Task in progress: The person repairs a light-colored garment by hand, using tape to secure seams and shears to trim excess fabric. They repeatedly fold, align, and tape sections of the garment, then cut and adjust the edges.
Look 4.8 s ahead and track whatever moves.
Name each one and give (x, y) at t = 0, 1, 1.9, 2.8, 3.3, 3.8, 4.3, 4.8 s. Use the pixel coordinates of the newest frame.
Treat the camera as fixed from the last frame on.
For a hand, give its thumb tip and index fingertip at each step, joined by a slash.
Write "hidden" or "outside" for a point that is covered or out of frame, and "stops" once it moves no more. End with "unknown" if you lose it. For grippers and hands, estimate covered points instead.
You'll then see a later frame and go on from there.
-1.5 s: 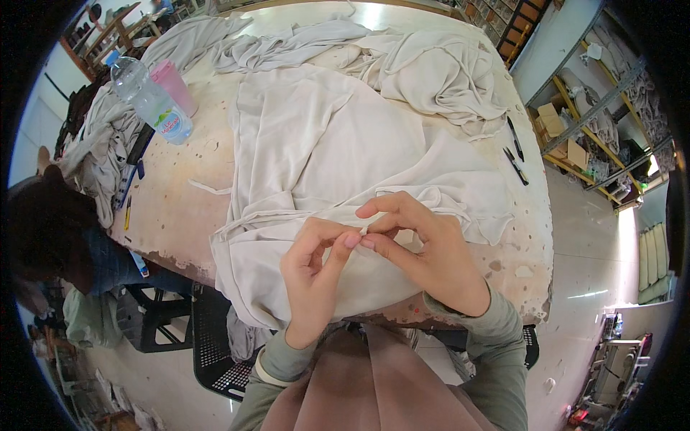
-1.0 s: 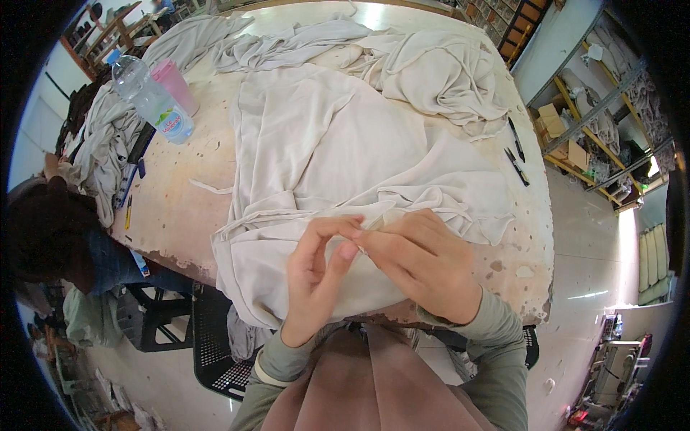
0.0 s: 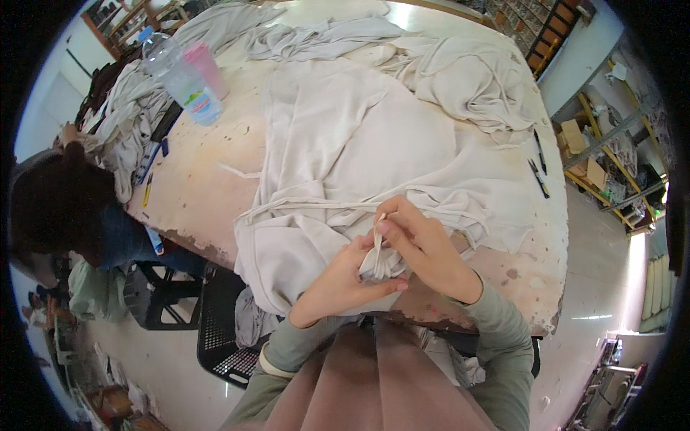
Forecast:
cream garment with ties: (361, 194) (345, 189) (355, 194) (350, 198) (359, 201) (351, 199) (387, 199) (365, 196)
roll of masking tape: (277, 364) (268, 372) (256, 364) hidden hidden hidden hidden (277, 365)
left hand: (399, 285)/(394, 250) (348, 235)/(367, 225) (322, 233)/(324, 231) (354, 277)/(361, 273) (367, 279)/(371, 264) (362, 283)/(364, 276) (367, 273)/(367, 264) (371, 270)/(373, 266)
right hand: (383, 225)/(382, 222) (370, 254)/(354, 237) (453, 171)/(455, 151) (398, 261)/(396, 245) (378, 264)/(376, 251) (398, 268)/(403, 256) (399, 219)/(405, 208) (393, 256)/(394, 243)

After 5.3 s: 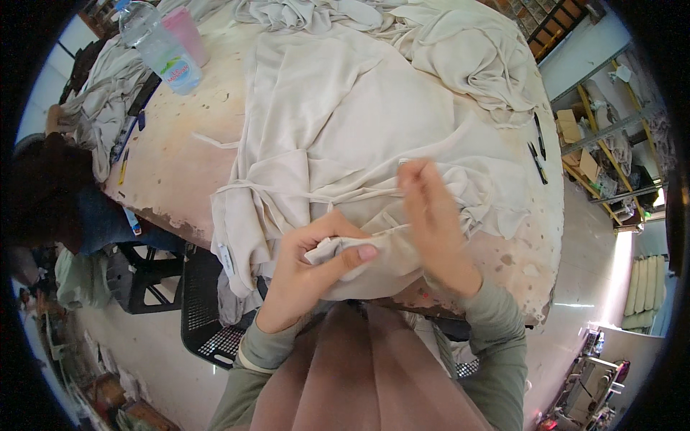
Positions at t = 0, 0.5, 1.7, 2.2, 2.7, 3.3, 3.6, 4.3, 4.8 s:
cream garment with ties: (350, 172) (340, 166) (340, 166) (340, 166) (341, 168) (321, 169) (327, 171) (319, 170) (309, 180)
roll of masking tape: (257, 333) (259, 305) (324, 208) (304, 244) (233, 199) (339, 211) (318, 200) (302, 219) (279, 240)
small piece of masking tape: hidden hidden hidden (341, 286) (355, 224) (372, 138) (368, 149) (343, 257) hidden
left hand: (370, 250)/(366, 246) (438, 21)/outside (341, 255)/(333, 230) (331, 281)/(335, 269) (276, 233)/(288, 196) (334, 251)/(337, 242) (341, 250)/(338, 233) (334, 259)/(331, 248) (324, 276)/(318, 265)
right hand: (403, 181)/(403, 179) (305, 322)/(299, 253) (354, 237)/(356, 202) (344, 291)/(347, 280) (344, 191)/(359, 141) (360, 236)/(392, 135) (370, 242)/(376, 175) (348, 249)/(346, 234) (337, 270)/(338, 255)

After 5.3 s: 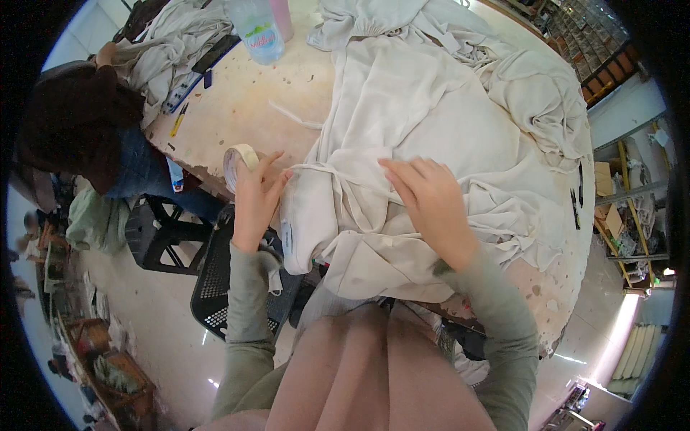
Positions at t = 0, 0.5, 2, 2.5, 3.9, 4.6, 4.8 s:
cream garment with ties: (394, 156) (422, 162) (416, 185) (416, 184) (469, 164) (484, 177) (472, 177)
roll of masking tape: (241, 167) (263, 155) (254, 220) (275, 218) (440, 204) (403, 201) (399, 205)
left hand: (289, 176)/(277, 157) (268, 179)/(266, 166) (258, 204)/(245, 183) (304, 232)/(286, 212) (463, 253)/(466, 223) (394, 263)/(403, 231) (401, 264)/(408, 238)
right hand: (390, 188)/(386, 172) (356, 183)/(343, 158) (494, 160)/(497, 159) (566, 162)/(565, 152) (483, 226)/(489, 186) (432, 247)/(431, 236) (415, 228)/(416, 213)

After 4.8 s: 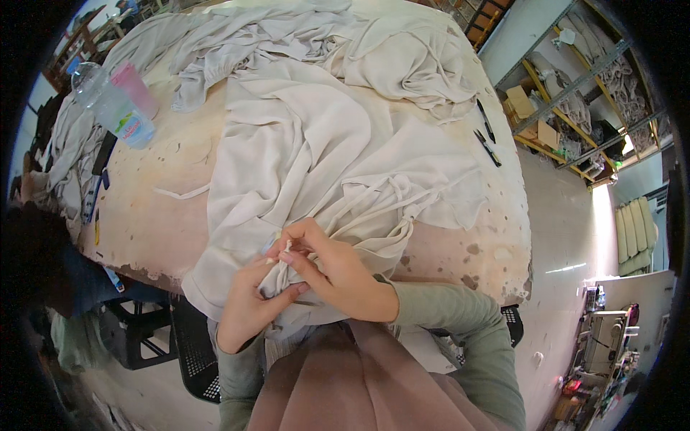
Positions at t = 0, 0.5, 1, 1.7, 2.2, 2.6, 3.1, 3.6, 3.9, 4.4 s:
cream garment with ties: (313, 189) (327, 187) (328, 189) (315, 214) (305, 212) (320, 206) (301, 206) (298, 202) (316, 193) (321, 181)
roll of masking tape: (274, 239) (231, 234) (236, 239) (269, 250) (286, 254) (298, 257) (117, 237) (206, 228) (232, 250) (234, 247)
left hand: (300, 293)/(297, 265) (266, 280)/(264, 250) (260, 272)/(262, 255) (294, 256)/(287, 239) (125, 189)/(110, 158) (300, 316)/(319, 285) (132, 235)/(112, 196) (153, 226)/(160, 178) (221, 166)/(248, 116) (310, 155)/(308, 164)
right hand: (286, 259)/(282, 244) (279, 253)/(277, 240) (283, 269)/(271, 223) (342, 199)/(331, 188) (405, 232)/(389, 195) (446, 241)/(413, 210) (405, 135)/(404, 130) (385, 152)/(389, 150) (384, 175)/(385, 172) (429, 172)/(426, 173)

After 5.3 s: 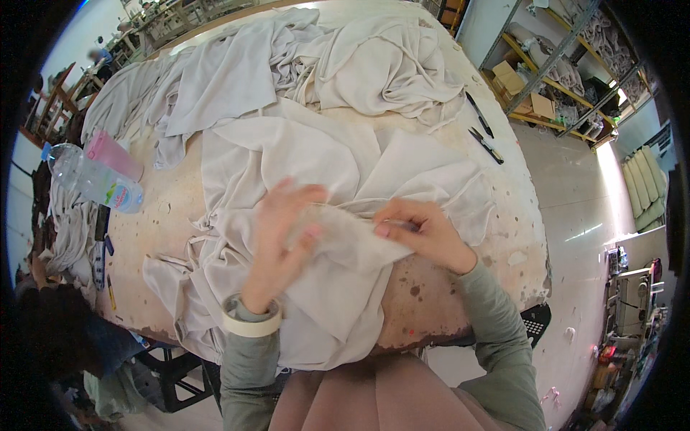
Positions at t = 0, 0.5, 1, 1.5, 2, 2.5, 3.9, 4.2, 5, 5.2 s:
cream garment with ties: (323, 237) (315, 238) (309, 242) (307, 238) (273, 240) (305, 246) (307, 229) (294, 278) (277, 275) (284, 273)
roll of masking tape: (252, 320) (228, 318) (250, 322) (237, 321) (268, 334) (251, 338) (156, 304) (229, 394) (297, 401) (291, 395)
left hand: (306, 222)/(304, 200) (223, 205)/(236, 212) (279, 213)/(259, 189) (255, 201)/(262, 208) (349, 244)/(347, 222) (279, 205)/(283, 214) (110, 150)/(94, 133) (184, 278)/(178, 264) (277, 276)/(289, 256) (245, 266)/(253, 247)
right hand: (380, 232)/(377, 227) (396, 213)/(395, 212) (378, 226)/(379, 220) (389, 210)/(384, 198) (367, 238)/(360, 212) (389, 204)/(387, 208) (493, 141)/(500, 149) (367, 244)/(359, 236) (384, 280)/(370, 283) (397, 263)/(387, 261)

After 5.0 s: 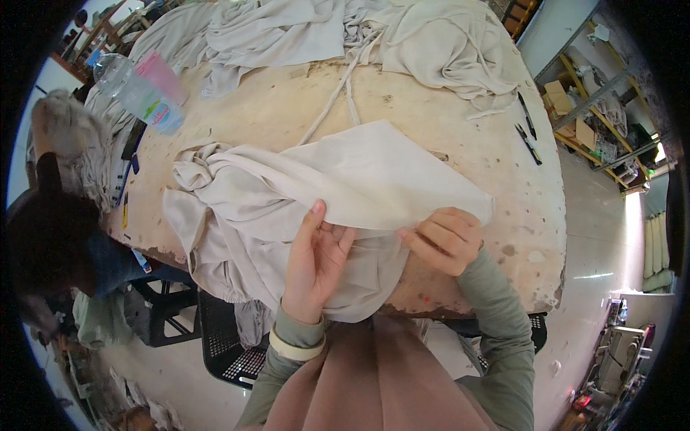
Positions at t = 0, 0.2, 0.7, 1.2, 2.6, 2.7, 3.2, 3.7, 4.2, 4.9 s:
cream garment with ties: (313, 205) (320, 204) (324, 207) (327, 217) (327, 242) (325, 241) (349, 219) (339, 224) (346, 220) (344, 229)
roll of masking tape: (296, 345) (291, 338) (281, 337) (275, 339) (224, 321) (225, 320) (275, 370) (281, 344) (283, 339) (266, 335)
left hand: (313, 205)/(328, 190) (281, 190)/(293, 175) (227, 197)/(238, 180) (225, 210)/(233, 191) (292, 202)/(288, 181) (291, 195)/(286, 175) (315, 251)/(320, 242) (289, 201)/(295, 204) (271, 189)/(282, 178) (214, 197)/(225, 186)
right hand: (416, 235)/(405, 231) (432, 222)/(426, 213) (495, 162)/(506, 157) (575, 158)/(577, 155) (441, 157)/(433, 137) (446, 155)/(439, 132) (368, 255)/(357, 246) (377, 272)/(363, 269) (381, 263)/(371, 268) (446, 193)/(446, 194)

